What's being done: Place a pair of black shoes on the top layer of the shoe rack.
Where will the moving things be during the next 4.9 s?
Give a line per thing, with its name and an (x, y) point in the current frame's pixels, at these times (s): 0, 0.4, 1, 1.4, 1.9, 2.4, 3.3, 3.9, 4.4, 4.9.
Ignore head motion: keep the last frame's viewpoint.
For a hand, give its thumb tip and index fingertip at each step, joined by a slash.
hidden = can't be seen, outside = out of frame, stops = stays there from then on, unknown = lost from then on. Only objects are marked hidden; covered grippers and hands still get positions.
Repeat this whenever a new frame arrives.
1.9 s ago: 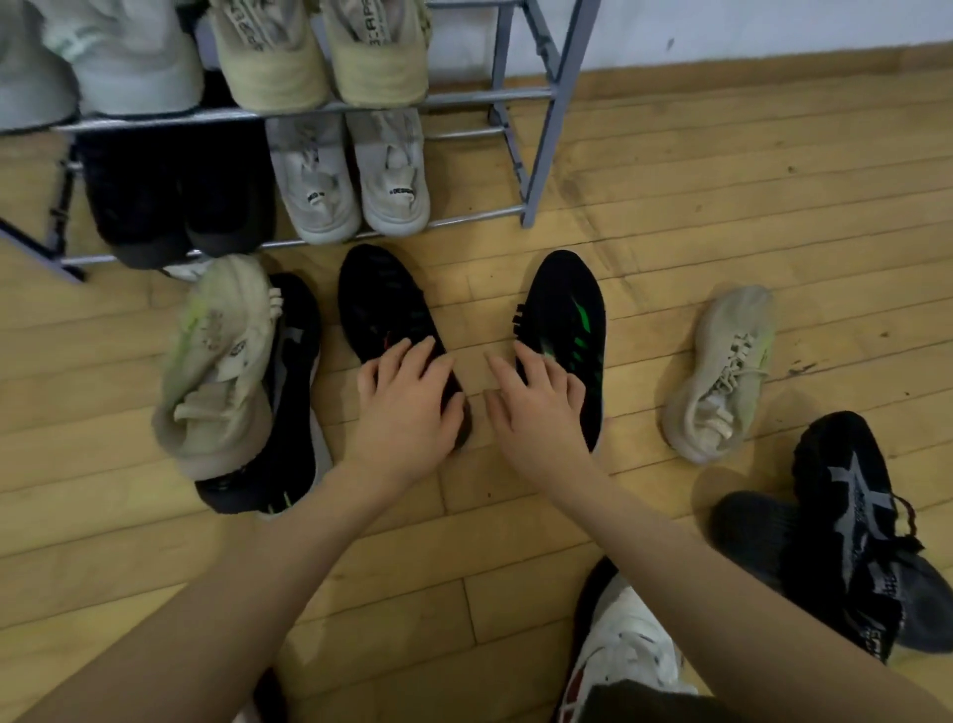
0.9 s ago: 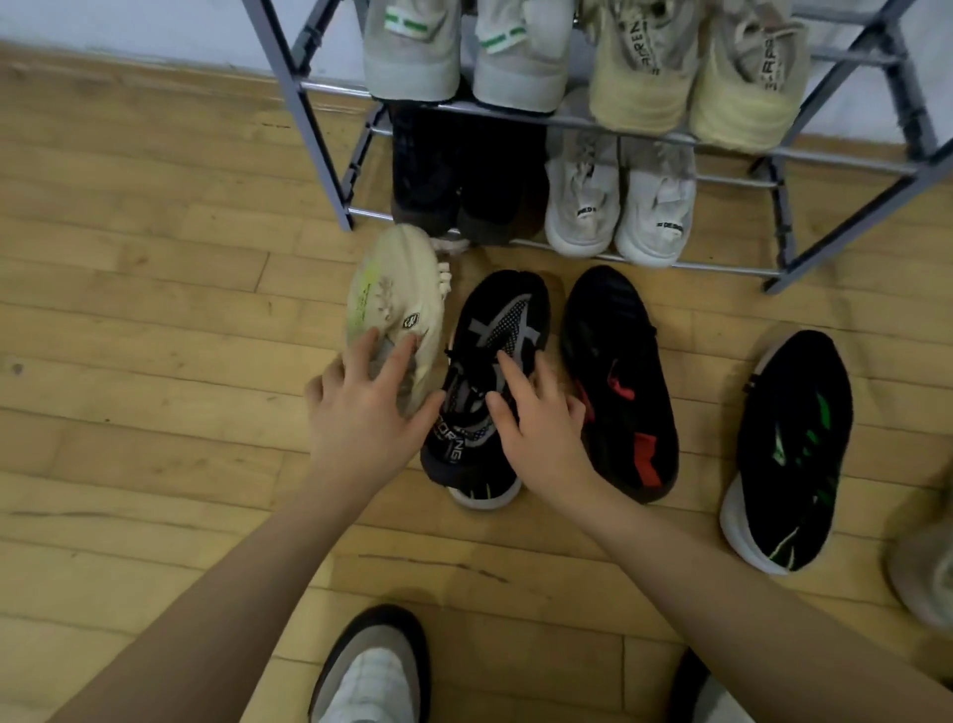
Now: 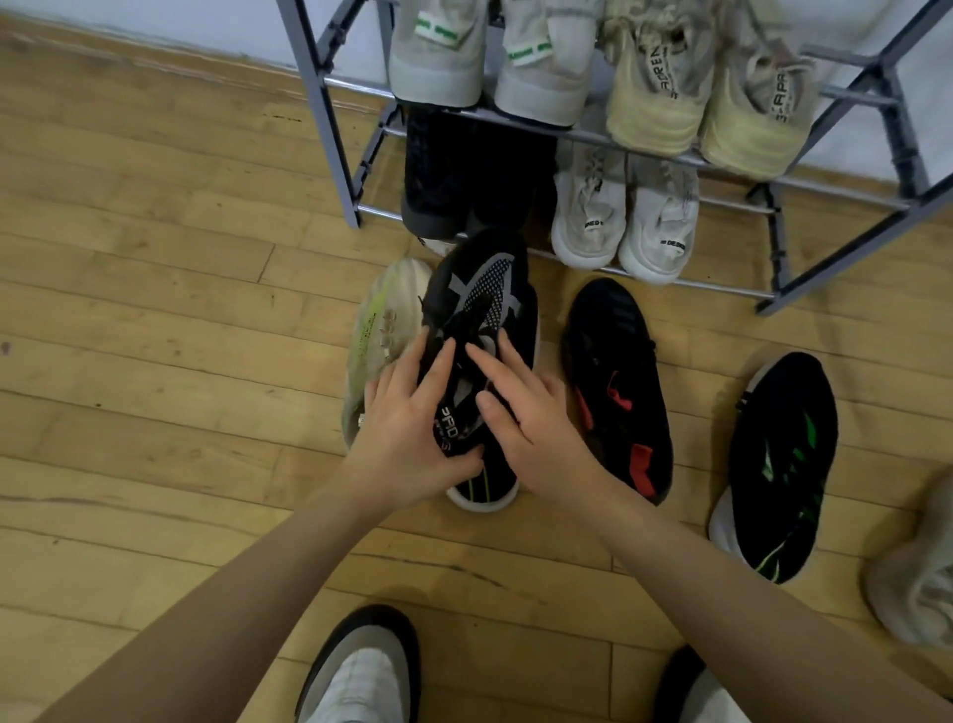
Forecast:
black sneaker with green accents: (499, 447) (499, 447) (491, 397) (499, 384) (513, 378) (699, 417) (742, 426) (713, 409) (729, 414) (800, 412)
black sneaker with green accents: (777, 465) (777, 465) (777, 465) (777, 465) (777, 465) (777, 465) (777, 465) (784, 455) (779, 455) (867, 449)
black sneaker with gray pattern: (471, 343) (391, 338) stops
left hand: (483, 446)/(450, 339) (432, 401)/(407, 335) (507, 337)/(488, 285) (502, 318)/(494, 285) (504, 312)/(506, 262) (719, 317)/(710, 260) (783, 533)/(778, 434) (684, 524)/(711, 457) (723, 535)/(753, 474) (793, 510)/(786, 446)
right hand: (481, 386)/(467, 337) (474, 383)/(468, 344) (528, 350)/(539, 318) (536, 348)/(545, 310) (551, 343)/(563, 295) (775, 343)/(785, 298) (774, 519)/(770, 473) (763, 550)/(785, 495) (746, 565)/(757, 502) (846, 543)/(839, 486)

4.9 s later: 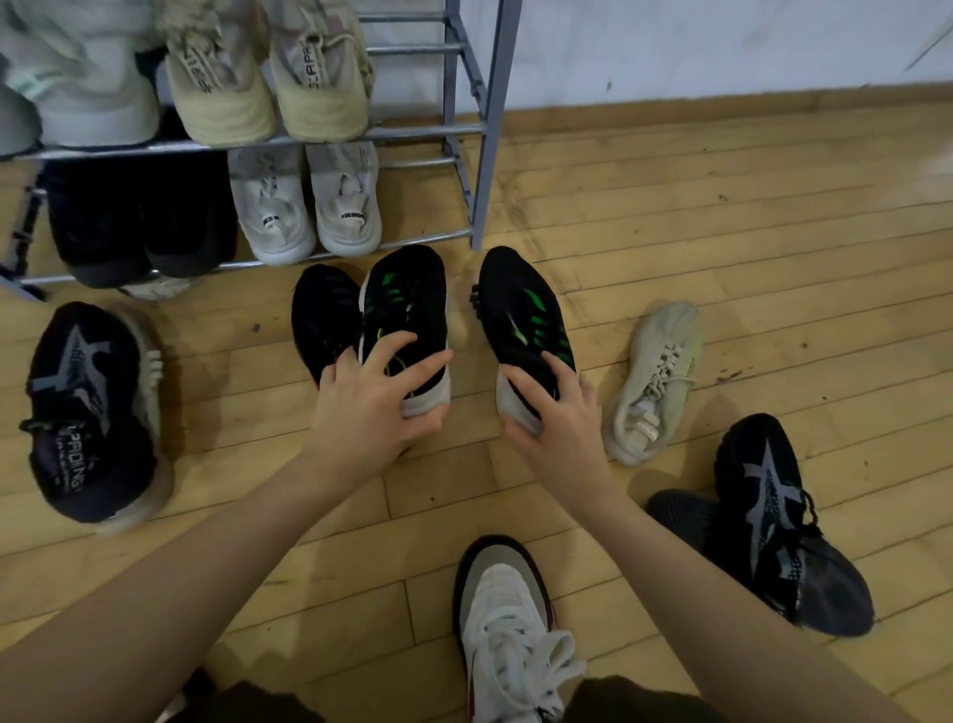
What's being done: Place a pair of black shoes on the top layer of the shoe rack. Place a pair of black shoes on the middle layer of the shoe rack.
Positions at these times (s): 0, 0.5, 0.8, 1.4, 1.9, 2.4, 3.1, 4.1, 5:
black sneaker with green accents: (405, 325) (299, 158) outside outside outside outside outside stops
black sneaker with green accents: (523, 331) (517, 167) outside outside outside outside outside stops
black sneaker with gray pattern: (761, 511) (761, 511) (761, 511) (761, 511) (761, 511) (761, 511) (761, 511) (761, 511) (764, 490)
left hand: (442, 406)/(442, 355) (370, 304)/(366, 204) (110, 100)/outside outside outside outside outside (729, 370)/(731, 342) (760, 442)/(755, 385)
right hand: (508, 413)/(504, 369) (476, 305)/(480, 207) (327, 133)/outside outside outside outside outside (770, 393)/(769, 376) (767, 439)/(817, 400)

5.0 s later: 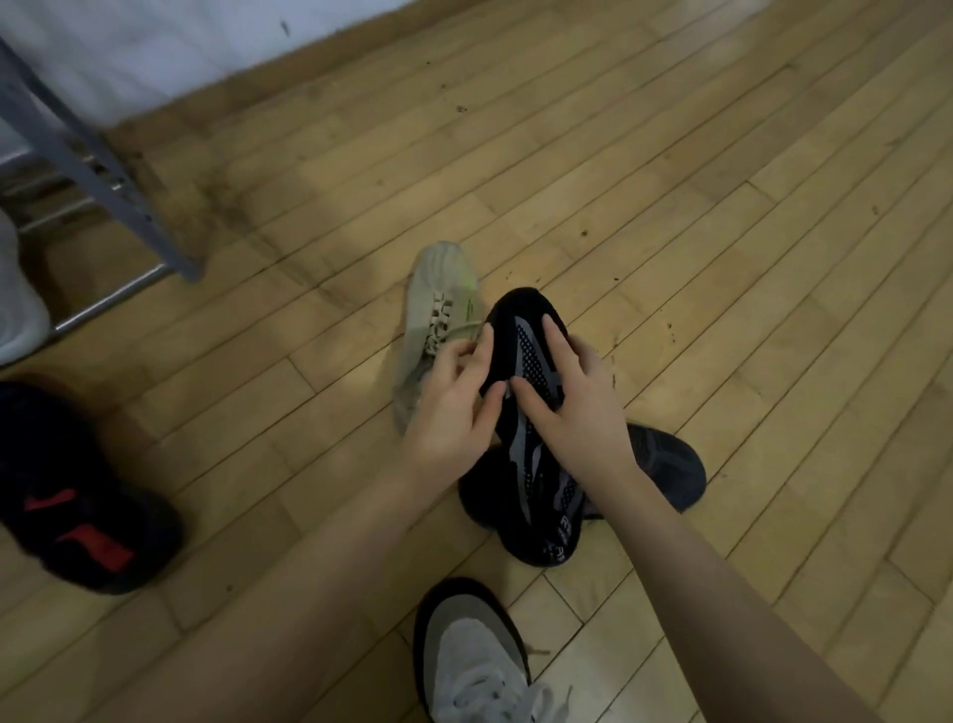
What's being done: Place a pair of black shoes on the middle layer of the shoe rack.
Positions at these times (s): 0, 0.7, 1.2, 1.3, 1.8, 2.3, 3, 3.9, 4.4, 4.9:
black sneaker with red tabs: (625, 474) (625, 474) (625, 474) (625, 474) (562, 475) (505, 447) (64, 428) (79, 405) (78, 387) (76, 453)
black sneaker with gray pattern: (532, 425) (240, 479) (241, 487) (239, 496) stops
left hand: (504, 380)/(485, 319) (183, 441)/(155, 384) (195, 451)/(188, 401) (227, 448)/(232, 402) (503, 519)/(499, 432) (457, 511)/(446, 426) outside outside (17, 495)/outside (39, 533)/outside
right hand: (515, 372)/(550, 308) (205, 440)/(220, 357) (240, 430)/(254, 394) (274, 428)/(289, 397) (514, 506)/(524, 427) (489, 494)/(480, 408) (18, 498)/outside (23, 416)/(55, 377) (20, 416)/(17, 367) outside

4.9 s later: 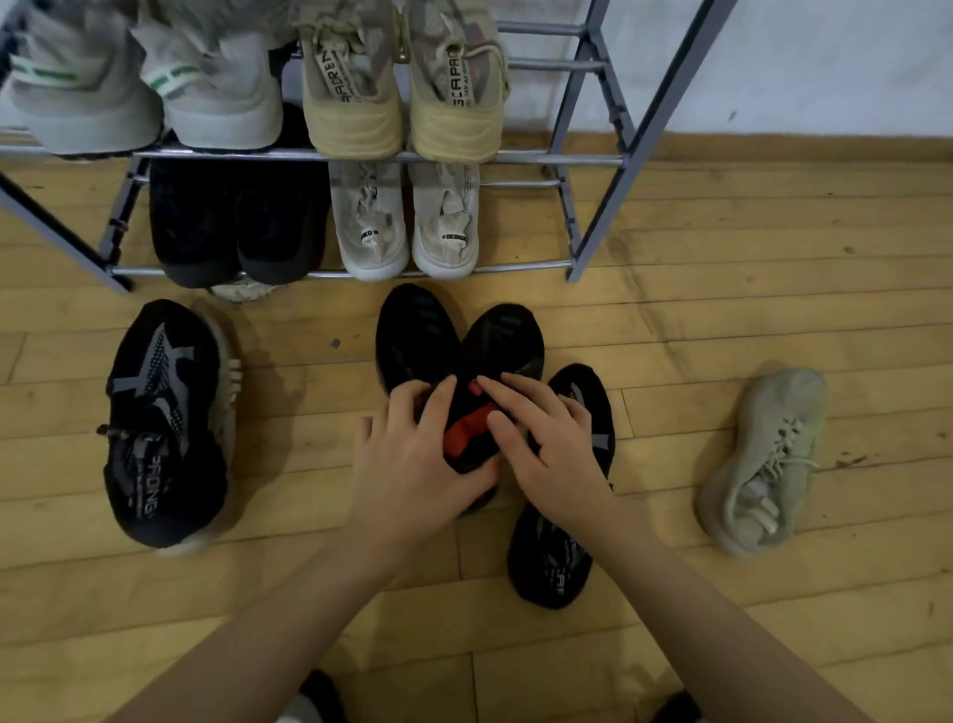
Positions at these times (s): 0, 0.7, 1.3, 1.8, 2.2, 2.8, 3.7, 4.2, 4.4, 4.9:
black sneaker with red tabs: (421, 365) (421, 365) (421, 365) (436, 394) (410, 401) (348, 412) (337, 401) (302, 281) (143, 59) outside
black sneaker with red tabs: (488, 388) (544, 410) (541, 405) (556, 403) (525, 401) (454, 393) (476, 396) (612, 277) (768, 77) outside
left hand: (500, 455)/(451, 383) (501, 471)/(483, 406) (456, 475)/(450, 419) (494, 493)/(483, 421) (445, 481)/(440, 443) (380, 522)/(384, 471) (391, 502)/(389, 438) (408, 490)/(402, 360) (402, 560)/(377, 197) unknown
right hand: (495, 413)/(478, 374) (548, 463)/(555, 408) (505, 484)/(506, 426) (532, 502)/(531, 430) (501, 472)/(496, 425) (437, 497)/(432, 434) (448, 487)/(445, 426) (551, 455)/(551, 333) (635, 395)/(665, 162) outside

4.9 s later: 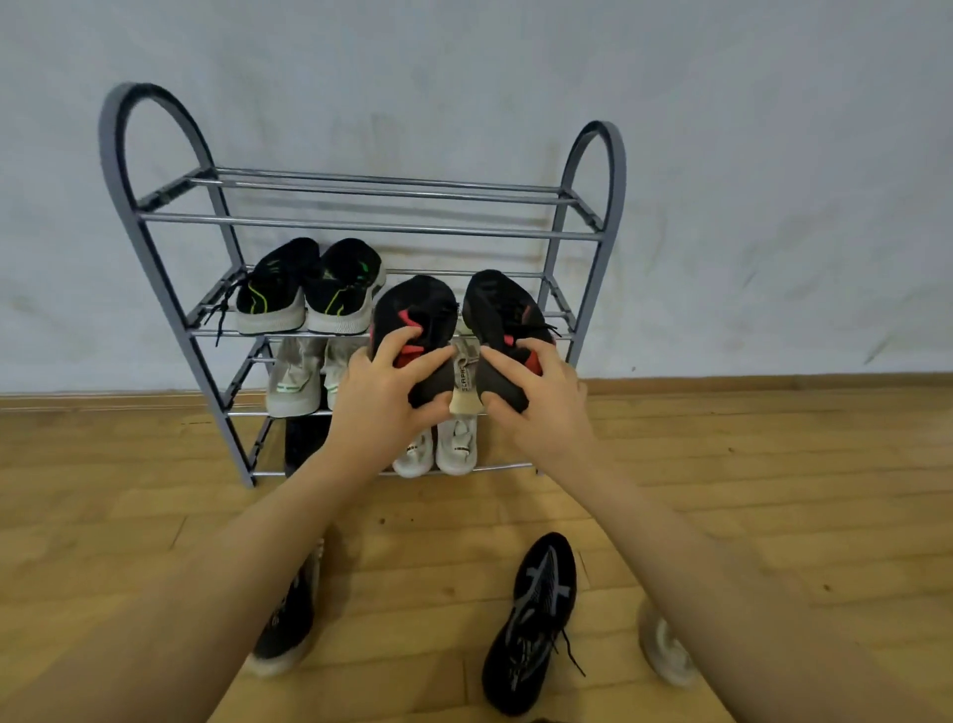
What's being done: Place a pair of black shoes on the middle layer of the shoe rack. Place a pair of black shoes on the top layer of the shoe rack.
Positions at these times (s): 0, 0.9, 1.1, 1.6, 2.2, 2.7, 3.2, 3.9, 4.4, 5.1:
black sneaker with red tabs: (415, 338) (411, 301) (411, 296) (417, 288) (416, 284) (416, 288) (416, 288) hidden hidden hidden
black sneaker with red tabs: (506, 335) (472, 300) (473, 296) (474, 289) (473, 286) (472, 288) (472, 288) hidden hidden hidden
beige knit sneaker: (669, 644) (669, 644) (669, 644) (669, 644) (669, 644) (669, 644) (669, 644) (693, 594) (681, 599) (492, 513)
left hand: (455, 392)/(448, 350) (434, 350)/(426, 313) (431, 340)/(427, 316) (437, 325)/(433, 302) (424, 327)/(426, 300) (428, 329)/(422, 307) (538, 452)/(536, 437) (674, 584)/(684, 561) (661, 578)/(669, 566) (471, 517)/(478, 492)
right hand: (486, 392)/(483, 345) (447, 336)/(456, 293) (449, 324)/(451, 296) (452, 322)/(453, 296) (465, 327)/(463, 290) (469, 323)/(469, 292) (580, 453)/(587, 436) (660, 613)/(693, 583) (648, 629)/(656, 593) (481, 572)/(478, 544)

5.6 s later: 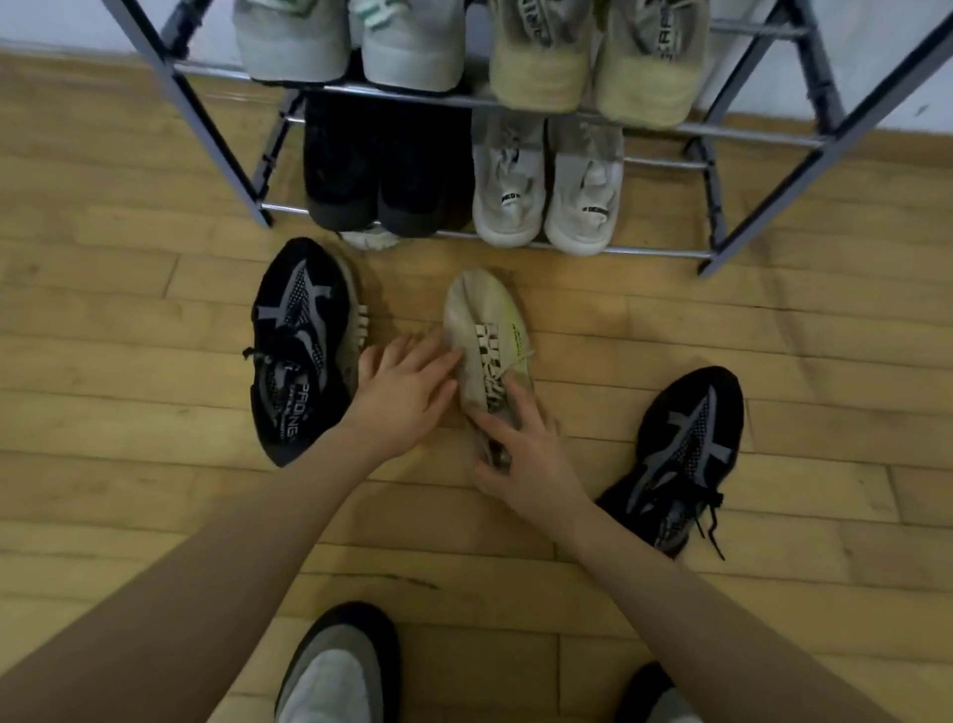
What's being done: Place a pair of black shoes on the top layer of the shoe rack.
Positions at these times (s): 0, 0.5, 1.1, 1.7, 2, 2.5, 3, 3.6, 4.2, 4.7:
black sneaker with gray pattern: (298, 350) (298, 350) (245, 339) (446, 310) (639, 375) (667, 381) (710, 349) (693, 368) (740, 373) hidden
black sneaker with gray pattern: (675, 465) (675, 465) (675, 465) (675, 465) (675, 465) (660, 475) (705, 428) (720, 418) (765, 405) outside
left hand: (457, 378)/(460, 346) (347, 359)/(323, 310) (337, 417)/(287, 349) (479, 413)/(455, 332) (625, 462)/(604, 385) (634, 455)/(611, 382) (670, 428)/(656, 349) (638, 465)/(680, 390) (653, 472)/(691, 385) unknown
right hand: (468, 457)/(463, 401) (393, 389)/(392, 337) (318, 356)/(310, 326) (487, 349)/(481, 306) (638, 414)/(632, 370) (639, 444)/(682, 401) (690, 398)/(711, 360) (655, 482)/(682, 430) (718, 475)/(738, 416) outside

